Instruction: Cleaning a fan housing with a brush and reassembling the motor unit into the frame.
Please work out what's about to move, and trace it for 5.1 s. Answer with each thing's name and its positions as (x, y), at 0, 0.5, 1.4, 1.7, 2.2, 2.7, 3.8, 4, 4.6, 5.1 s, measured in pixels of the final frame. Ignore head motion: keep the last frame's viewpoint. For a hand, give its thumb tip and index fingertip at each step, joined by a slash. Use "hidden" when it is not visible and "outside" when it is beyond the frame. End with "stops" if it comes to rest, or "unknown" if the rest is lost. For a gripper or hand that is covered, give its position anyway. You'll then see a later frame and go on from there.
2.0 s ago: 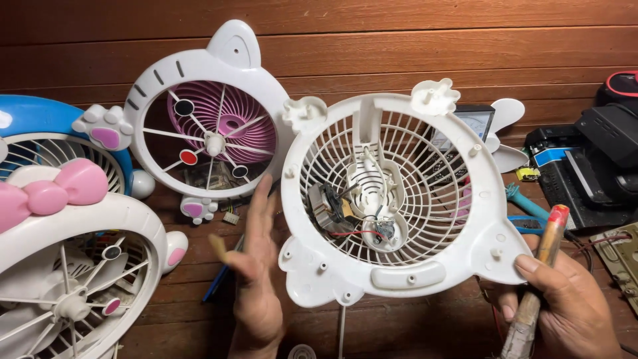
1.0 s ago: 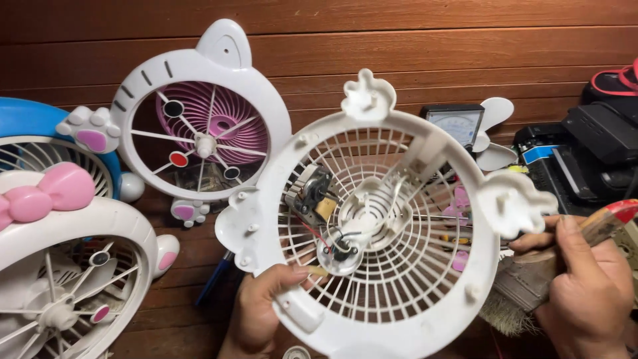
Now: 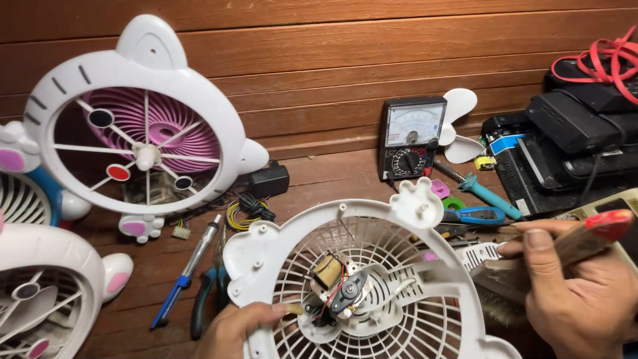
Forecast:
white fan housing with grille: (364, 299) (389, 304) (388, 316) (384, 319) (390, 302) (377, 284) (376, 286) (374, 280) (353, 263) (350, 249)
paintbrush with red-tipped wooden handle: (538, 261) (479, 258) (318, 250) (310, 295) (339, 248) (401, 214) (518, 174) (452, 199) (399, 232) (433, 231)
small metal fan motor: (341, 284) (357, 288) (355, 287) (354, 282) (354, 274) (342, 265) (343, 264) (341, 262) (321, 245) (318, 236)
left hand: outside/(286, 309) (315, 309)/(330, 308) (316, 308)/(324, 312) (318, 307)/(335, 272) (319, 302)/(331, 302) (308, 291)/(322, 294) (304, 296)/(313, 313) (301, 296)/(309, 311) (285, 285)/(300, 275) (277, 293)/(296, 283)

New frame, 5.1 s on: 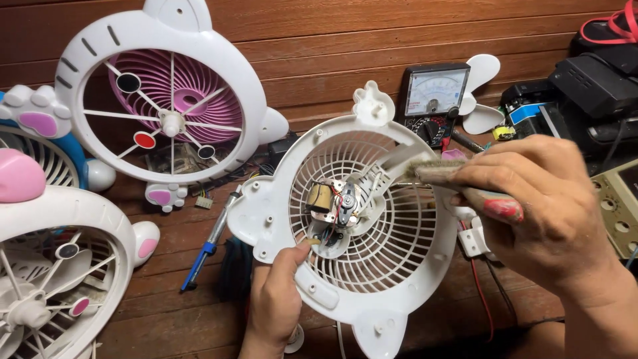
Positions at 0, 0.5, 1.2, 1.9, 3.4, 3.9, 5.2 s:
white fan housing with grille: (367, 214) (356, 203) (365, 202) (376, 210) (392, 247) (379, 222) (364, 211)
paintbrush with red-tipped wooden handle: (459, 184) (437, 221) (370, 258) (379, 244) (381, 222) (501, 173) (549, 137)
small metal fan motor: (335, 202) (326, 194) (330, 196) (344, 202) (363, 235) (344, 209) (332, 204)
left hand: (296, 256)/(314, 247) (297, 261)/(301, 247) (291, 255)/(302, 231) (303, 265)/(288, 235) (300, 233)/(314, 212) (286, 231)/(300, 207) (275, 238)/(286, 216)
right hand: (472, 189)/(458, 176) (446, 240)/(419, 218) (378, 271)/(372, 253) (380, 249)/(374, 236) (385, 237)/(375, 217) (560, 169)/(525, 169) (608, 187)/(595, 154)

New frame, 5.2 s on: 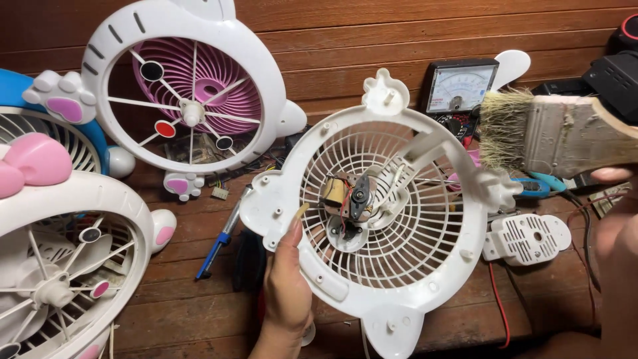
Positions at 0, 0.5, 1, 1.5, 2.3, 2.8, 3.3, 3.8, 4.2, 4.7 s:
white fan housing with grille: (381, 204) (325, 173) (316, 167) (357, 192) (395, 216) (400, 223) (404, 225) (395, 220) (397, 220) (394, 213)
paintbrush with red-tipped wooden handle: (578, 135) (578, 129) (533, 169) (539, 179) (505, 184) stops
small metal fan motor: (349, 196) (300, 172) (294, 170) (330, 192) (367, 215) (369, 217) (381, 209) (412, 192) (425, 195) (424, 194)
left hand: (291, 227)/(302, 206) (238, 224)/(251, 193) (232, 219)/(246, 184) (279, 238)/(288, 206) (335, 265)/(341, 245) (347, 266)/(351, 245) (348, 261)/(354, 235) (341, 254)/(348, 228) (344, 255)/(350, 228) (336, 237)/(343, 216)
right hand: outside/(628, 154) outside/(612, 141) (539, 178)/(535, 166) (531, 206)/(519, 180) (396, 249)/(396, 191) (372, 251)/(373, 192) (383, 238)/(383, 183) (411, 217)/(418, 161) (411, 210)/(430, 173) (407, 215)/(426, 168)

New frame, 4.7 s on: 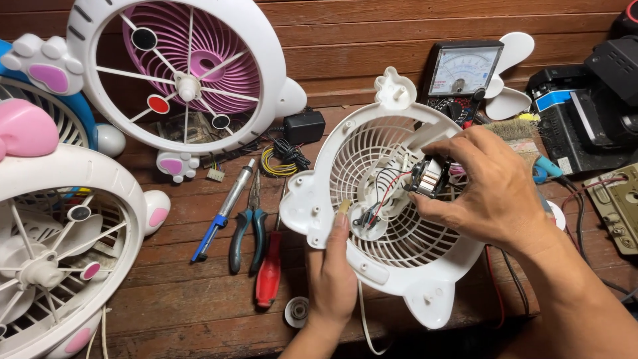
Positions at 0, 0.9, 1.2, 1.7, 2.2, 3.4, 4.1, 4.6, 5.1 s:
white fan housing with grille: (397, 197) (388, 192) (391, 193) (394, 194) (394, 188) (391, 170) (400, 189) (397, 192) (401, 199)
small metal fan motor: (428, 177) (414, 176) (404, 184) (391, 189) (394, 185) (389, 180) (396, 192) (405, 186) (436, 173)
left hand: (338, 220)/(343, 201) (372, 213)/(353, 164) (343, 203)/(350, 168) (363, 241)/(298, 230) (358, 224)/(318, 188) (256, 166)/(264, 144) (349, 213)/(304, 178) (351, 225)/(304, 189) (403, 241)/(398, 158)
right hand: (410, 199)/(430, 152) (404, 198)/(409, 146) (412, 208)/(390, 163) (403, 195)/(380, 181) (424, 205)/(415, 146) (477, 204)/(481, 179) (407, 228)/(424, 167) (396, 214)/(406, 165) (443, 188)/(441, 176)

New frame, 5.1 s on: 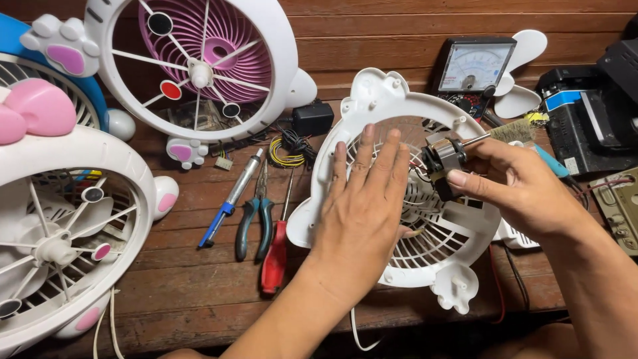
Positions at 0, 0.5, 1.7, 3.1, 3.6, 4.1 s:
small metal fan motor: (444, 165) (447, 168) (419, 184) (420, 176) (417, 177) (415, 179)
left hand: (409, 231)/(408, 147) (403, 217)/(407, 193) (363, 218)/(376, 219) (347, 219)/(367, 223) (349, 220)/(374, 219) (364, 225)/(377, 219)
right hand: (451, 179)/(449, 168) (457, 181)/(443, 161) (410, 208)/(426, 171) (411, 201)/(430, 155) stops

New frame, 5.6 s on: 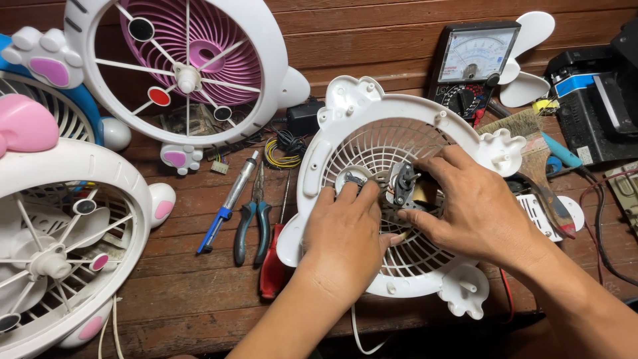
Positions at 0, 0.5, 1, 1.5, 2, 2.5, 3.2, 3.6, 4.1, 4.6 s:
white fan housing with grille: (397, 194) (397, 194) (399, 195) (405, 198) (406, 200) (406, 199) (407, 198) (409, 200) (407, 201) (406, 221)
small metal fan motor: (407, 185) (395, 190) (399, 188) (399, 194) (401, 197) (420, 190) (417, 189) (425, 172) (423, 174) (415, 185)
left hand: (398, 237)/(371, 210) (329, 177)/(326, 146) (334, 197)/(336, 169) (346, 206)/(346, 172) (347, 208)/(349, 176) (350, 208)/(350, 172) (348, 208)/(348, 173) (348, 208)/(347, 171) (349, 209)/(347, 176) (336, 166)/(334, 168)
right hand: (403, 215)/(416, 162) (390, 222)/(405, 170) (391, 218)/(405, 166) (399, 222)/(409, 167) (402, 224)/(409, 167) (430, 220)/(425, 162) (424, 219)/(424, 165) (431, 204)/(433, 151) (426, 205)/(435, 147) (418, 215)/(419, 160)

